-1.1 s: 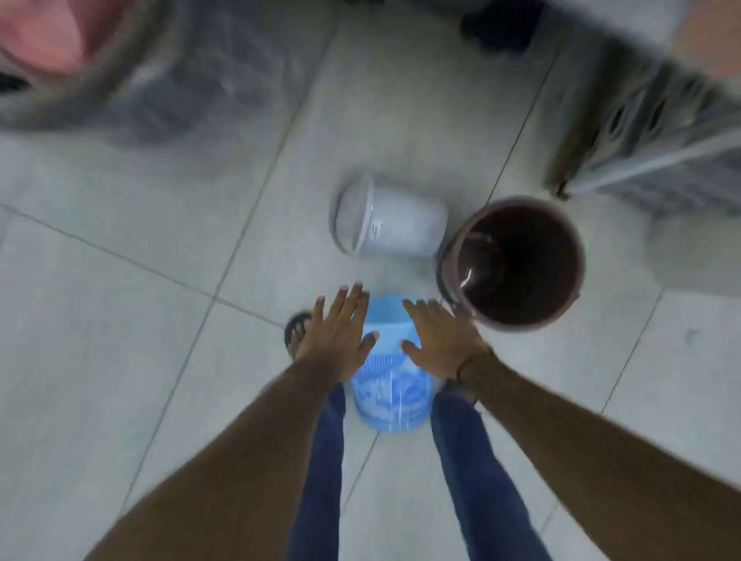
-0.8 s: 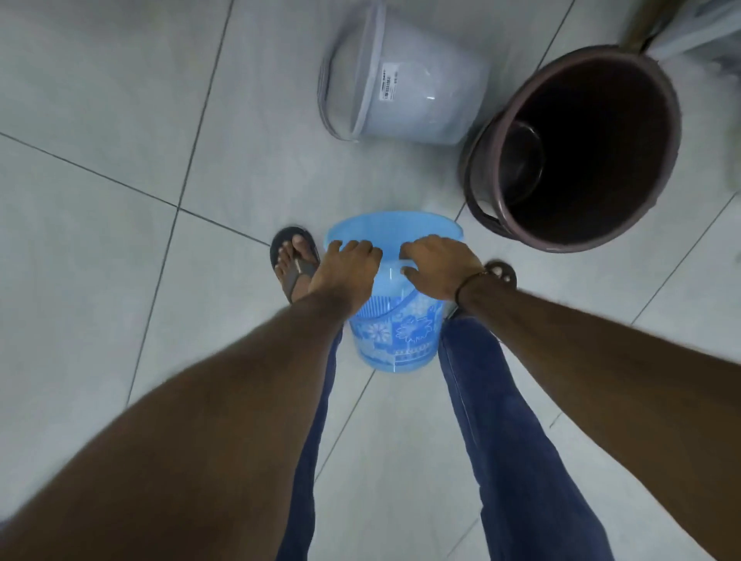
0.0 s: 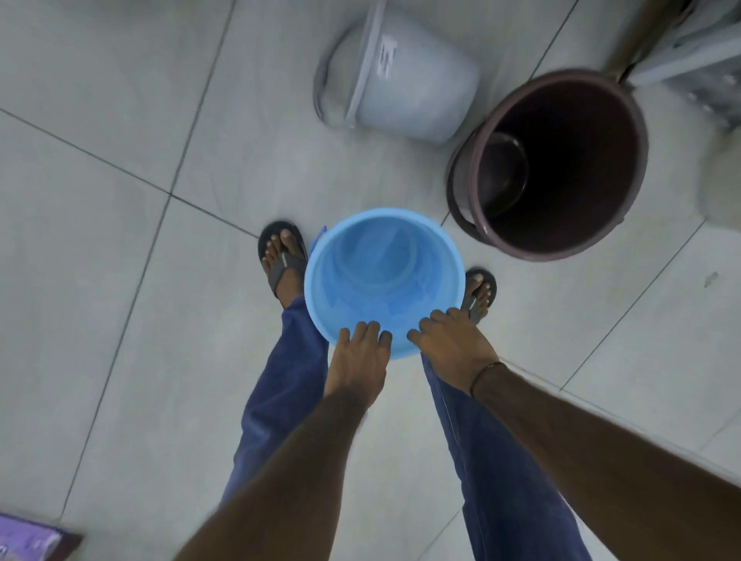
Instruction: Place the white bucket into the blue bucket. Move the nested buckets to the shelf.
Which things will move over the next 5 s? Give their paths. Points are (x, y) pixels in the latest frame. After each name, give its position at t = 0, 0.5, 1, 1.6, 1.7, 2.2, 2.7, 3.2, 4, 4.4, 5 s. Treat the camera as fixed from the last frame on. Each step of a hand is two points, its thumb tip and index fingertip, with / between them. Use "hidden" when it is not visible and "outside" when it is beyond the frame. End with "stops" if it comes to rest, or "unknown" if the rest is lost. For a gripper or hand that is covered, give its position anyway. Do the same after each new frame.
blue plastic bucket: (384, 282) (389, 288) (389, 288) (389, 288) (389, 288) (389, 288) (389, 288) (394, 292) outside (556, 193) (601, 160)
white plastic bucket: (405, 79) (405, 79) (333, 57) (348, 96) (353, 83) (420, 285) (402, 294) (398, 297) outside (568, 193) (635, 156)
dark brown plastic bucket: (551, 165) (551, 165) (551, 165) (551, 165) (551, 165) (551, 165) (551, 165) (551, 165) (551, 165) (551, 165) (597, 187)
left hand: (373, 361)/(375, 345) (365, 127)/(338, 110) (338, 133)/(340, 125) (308, 188)/(326, 181) (299, 187)/(320, 180) (316, 408)/(349, 395) (378, 350)/(379, 335) (359, 265)/(339, 247) outside/(686, 66) (532, 161)/(483, 126) (571, 85)/(481, 87)
right hand: (455, 359)/(436, 349) (377, 72)/(353, 45) (391, 82)/(382, 90) (411, 145)/(401, 160) (420, 136)/(405, 151) (527, 440)/(517, 443) (425, 342)/(434, 330) (446, 302)/(462, 298) outside (637, 185)/(643, 178) outside

